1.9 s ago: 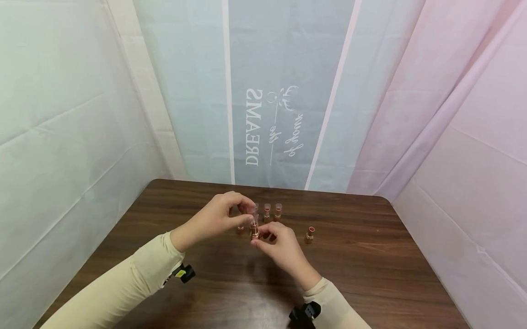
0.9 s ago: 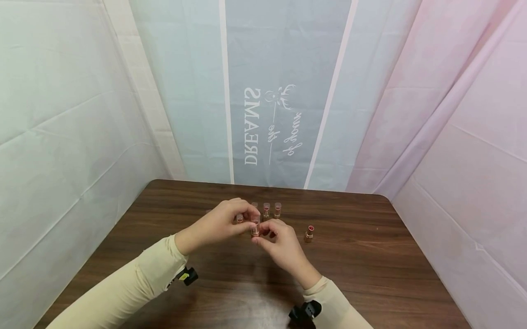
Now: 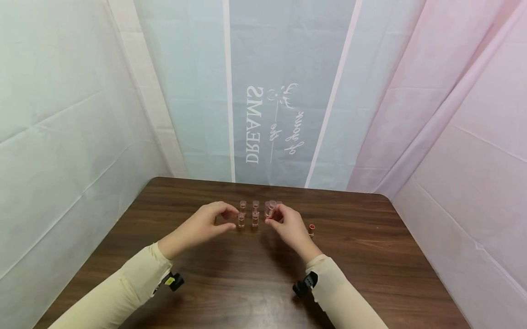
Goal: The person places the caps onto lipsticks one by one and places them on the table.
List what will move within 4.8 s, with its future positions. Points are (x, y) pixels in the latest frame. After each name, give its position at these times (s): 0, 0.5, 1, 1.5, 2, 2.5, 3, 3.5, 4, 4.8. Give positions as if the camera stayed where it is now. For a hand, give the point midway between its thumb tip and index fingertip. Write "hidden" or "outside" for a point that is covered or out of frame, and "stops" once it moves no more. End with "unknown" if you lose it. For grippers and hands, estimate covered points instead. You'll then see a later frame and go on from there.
clear lipstick cap: (272, 206) (271, 213) stops
clear lipstick cap: hidden hidden hidden hidden hidden (210, 213) (210, 213) (210, 213) (210, 207) (223, 193)
left hand: (240, 223) (225, 224) (223, 223) (223, 223) (213, 214) (211, 210) (212, 212) (214, 213) (213, 208) (228, 197)
right hand: (271, 221) (273, 225) (271, 227) (271, 227) (284, 221) (306, 227) (316, 230) (318, 233) (315, 236) (314, 238)

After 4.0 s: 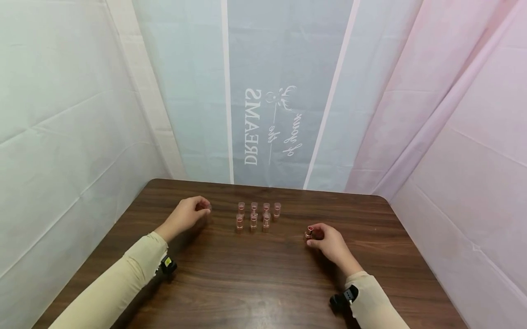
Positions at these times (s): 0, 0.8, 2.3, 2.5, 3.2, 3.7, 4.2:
rose-gold lipstick: (309, 233) (308, 232) (264, 220) stops
clear lipstick cap: (208, 208) (222, 194) (245, 202) (247, 198) (259, 207) stops
left hand: (212, 210) (226, 198) (250, 207) (251, 202) (262, 207) stops
right hand: (313, 238) (313, 239) (266, 228) (263, 228) (261, 229) (261, 226) (262, 224)

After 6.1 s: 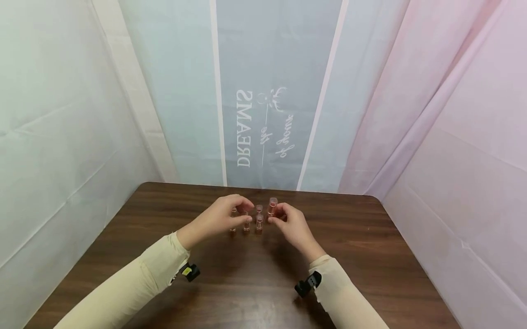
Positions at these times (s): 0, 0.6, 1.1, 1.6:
rose-gold lipstick: (271, 211) (272, 219) (270, 225) (270, 226)
clear lipstick cap: (273, 202) (274, 210) (270, 218) (271, 218)
left hand: (255, 216) (237, 227) (231, 229) (229, 232)
right hand: (273, 217) (276, 224) (274, 229) (274, 230)

